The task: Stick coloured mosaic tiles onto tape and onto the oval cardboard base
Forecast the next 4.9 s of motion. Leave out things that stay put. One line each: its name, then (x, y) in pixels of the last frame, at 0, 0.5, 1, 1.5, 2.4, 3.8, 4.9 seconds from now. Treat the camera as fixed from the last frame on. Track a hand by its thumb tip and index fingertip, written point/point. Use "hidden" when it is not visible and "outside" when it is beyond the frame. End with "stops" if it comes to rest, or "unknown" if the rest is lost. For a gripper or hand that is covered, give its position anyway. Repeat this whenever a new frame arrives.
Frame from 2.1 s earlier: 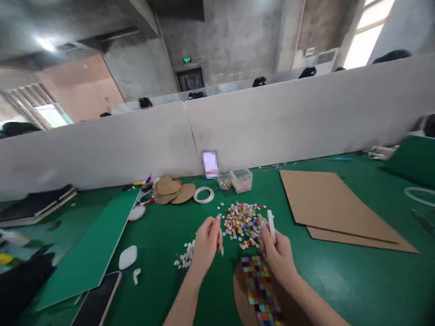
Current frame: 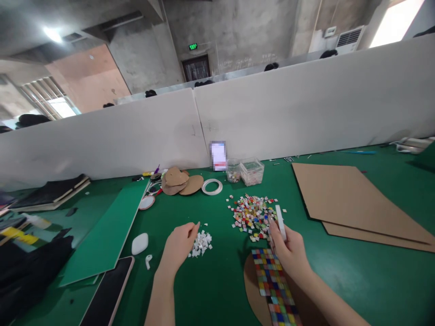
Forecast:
left hand: (199, 225)/(196, 241) (197, 226)/(200, 220) (203, 226)/(202, 224) (200, 224)/(199, 225) (203, 224)/(201, 223) (203, 229)/(205, 224) (206, 229)/(206, 218)

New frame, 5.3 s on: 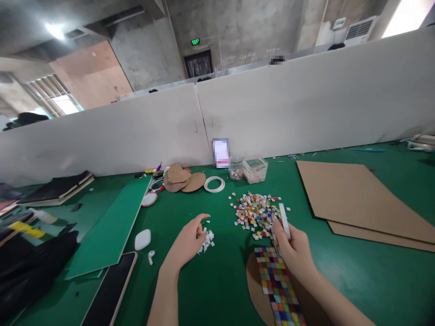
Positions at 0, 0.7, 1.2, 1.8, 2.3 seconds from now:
left hand: (207, 229)/(209, 218) (205, 232)/(207, 226) (203, 223)/(207, 220) (198, 218)/(204, 213) (207, 225)/(207, 220)

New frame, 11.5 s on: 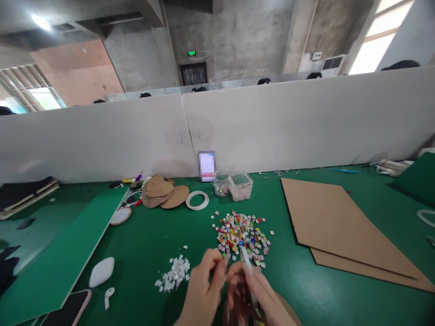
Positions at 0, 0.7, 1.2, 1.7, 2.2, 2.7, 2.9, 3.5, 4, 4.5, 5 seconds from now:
white double-sided tape roll: (246, 261) (225, 263) (238, 253) (231, 263) (228, 269) stops
left hand: (223, 259)/(224, 271) (213, 253)/(221, 243) (221, 267)/(231, 254) (203, 238)/(202, 252) (210, 241)/(213, 255) (219, 247)/(222, 262) (220, 249)/(223, 260) (221, 252)/(223, 266) (222, 252)/(223, 267) (220, 249)/(224, 265) (219, 250)/(223, 266)
right hand: (243, 268)/(228, 278) (232, 279)/(219, 283) (237, 268)/(229, 268) (236, 278)/(230, 293) (230, 287)/(231, 307) (229, 287)/(238, 311) (229, 288)/(236, 312) (231, 285)/(237, 308) (232, 281)/(238, 303) (233, 278)/(234, 297) (232, 280)/(235, 302)

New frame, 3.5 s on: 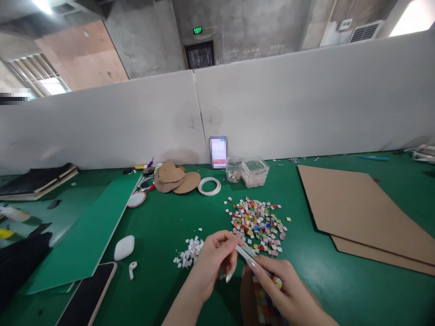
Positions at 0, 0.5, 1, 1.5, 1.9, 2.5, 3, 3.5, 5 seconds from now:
white double-sided tape roll: (247, 254) (247, 255) (247, 253) (245, 253) (247, 258) (230, 287) (292, 244) (283, 221) (284, 226)
left hand: (240, 235)/(241, 248) (241, 235)/(241, 248) (239, 232)/(243, 247) (237, 232)/(241, 248) (241, 237)/(237, 232) (185, 212)/(181, 211) (258, 233)/(260, 213) (248, 209)/(245, 195) (242, 234)/(240, 247)
right hand: (251, 266)/(257, 287) (251, 262)/(258, 283) (252, 260)/(253, 277) (251, 262)/(254, 281) (247, 262)/(254, 282) (239, 300)/(241, 316) (263, 227)/(268, 265) (246, 208)/(247, 235) (241, 213)/(250, 238)

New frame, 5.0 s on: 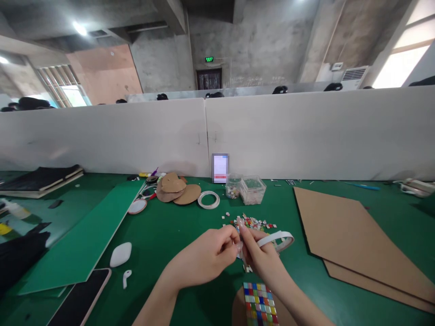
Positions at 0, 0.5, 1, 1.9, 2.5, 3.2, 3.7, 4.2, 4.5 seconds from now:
left hand: (239, 245)/(236, 256) (236, 245)/(233, 256) (233, 237)/(234, 245) (240, 242)/(240, 252) (242, 239)/(241, 252) (243, 244)/(243, 258) (241, 247)/(242, 262) (247, 246)/(245, 263) (248, 242)/(243, 263)
right hand: (238, 226)/(245, 250) (237, 224)/(245, 250) (242, 229)/(240, 240) (245, 231)/(245, 250) (242, 232)/(246, 249) (246, 230)/(241, 247) (249, 230)/(246, 256) stops

